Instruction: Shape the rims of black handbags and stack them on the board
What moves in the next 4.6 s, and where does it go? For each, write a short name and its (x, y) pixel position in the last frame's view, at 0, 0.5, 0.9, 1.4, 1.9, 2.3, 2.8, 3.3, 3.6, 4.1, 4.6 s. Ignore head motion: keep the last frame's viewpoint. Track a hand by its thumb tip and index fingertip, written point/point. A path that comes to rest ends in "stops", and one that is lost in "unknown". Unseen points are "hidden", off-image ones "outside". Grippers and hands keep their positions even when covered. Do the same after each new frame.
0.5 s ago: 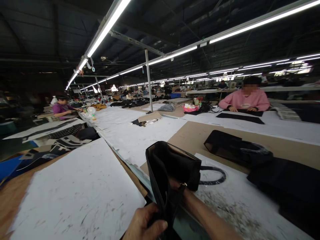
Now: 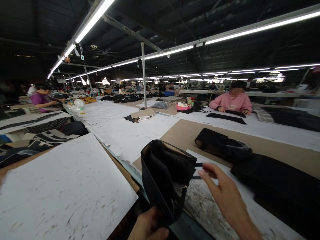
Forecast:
black handbag with loop handles: (163, 177) (162, 182) (100, 203) (48, 238) (81, 220) (86, 219) (82, 219) (77, 221) (76, 222) (76, 220) (76, 223)

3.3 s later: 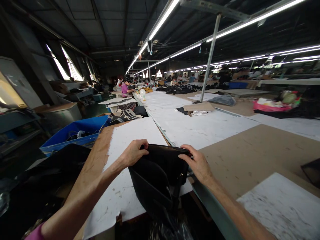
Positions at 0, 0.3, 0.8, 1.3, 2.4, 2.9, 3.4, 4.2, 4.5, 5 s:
left hand: (147, 152)/(146, 151) (147, 151)/(145, 151) (148, 150)/(145, 150) (144, 151)/(148, 143) (144, 152)/(156, 145) (153, 154)/(153, 156) (141, 152)/(148, 138) (146, 151)/(150, 150) stops
right hand: (181, 155)/(180, 149) (181, 153)/(180, 151) (181, 150)/(180, 151) (173, 148)/(172, 148) (174, 145)/(174, 147) (176, 144)/(175, 146) (176, 145)/(175, 146) (175, 147)/(174, 149) (170, 147)/(171, 150) (151, 147)/(153, 152)

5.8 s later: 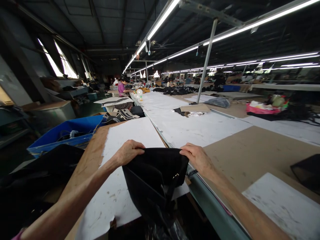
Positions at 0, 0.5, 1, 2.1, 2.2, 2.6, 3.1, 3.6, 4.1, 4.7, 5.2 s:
black handbag with loop handles: (154, 181) (155, 183) (162, 173) (160, 163) (159, 164) (157, 162) (159, 162) (160, 161) stops
left hand: (143, 152)/(146, 153) (147, 151)/(151, 151) (163, 141)/(166, 129) (131, 165)/(138, 161) unknown
right hand: (181, 150)/(181, 155) (172, 155)/(174, 156) (173, 154)/(173, 155) (178, 147)/(175, 138) (170, 149)/(165, 138) (159, 148)/(157, 150) (160, 143)/(164, 147) (161, 141)/(158, 137) (158, 139)/(157, 141) (161, 139)/(159, 141) (174, 148)/(179, 136)

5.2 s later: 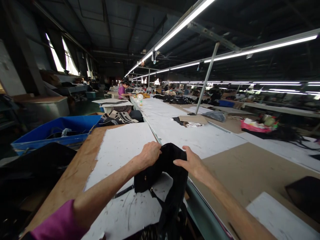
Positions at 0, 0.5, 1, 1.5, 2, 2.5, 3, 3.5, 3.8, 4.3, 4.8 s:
black handbag with loop handles: (164, 172) (160, 183) (159, 180) (157, 182) (165, 181) (166, 180) (165, 179) (164, 179) stops
left hand: (160, 152)/(159, 154) (153, 160)/(153, 163) (154, 161)/(152, 165) (148, 156)/(151, 157) (157, 160)/(169, 151) (170, 159)/(173, 157) (171, 158)/(171, 159) (170, 155)/(170, 152) (170, 156)/(171, 155) (171, 155)/(171, 157) (172, 156)/(173, 158)
right hand: (178, 159)/(183, 146) (183, 162)/(182, 165) (178, 160)/(176, 155) (180, 162)/(180, 164) (187, 166)/(190, 172) (187, 165)/(190, 170) (187, 165)/(189, 169) (184, 161)/(189, 168) (185, 161)/(190, 168) (184, 159)/(181, 159) (180, 159)/(181, 163)

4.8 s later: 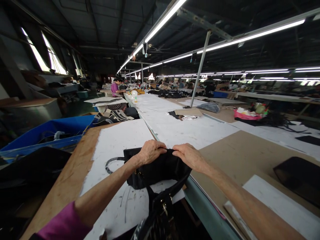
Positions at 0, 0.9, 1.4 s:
left hand: (165, 151)/(167, 152) (147, 157)/(146, 156) (147, 153)/(146, 157)
right hand: (174, 152)/(175, 157) (167, 149)/(171, 154) (155, 150)/(158, 154)

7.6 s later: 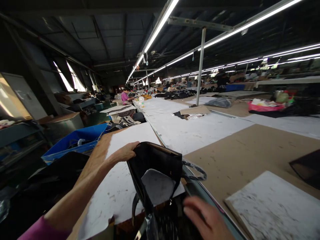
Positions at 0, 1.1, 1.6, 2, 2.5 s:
left hand: (134, 155)/(142, 150) (141, 154)/(147, 142) (161, 156)/(164, 151) (151, 158)/(153, 149) (152, 152)/(151, 154)

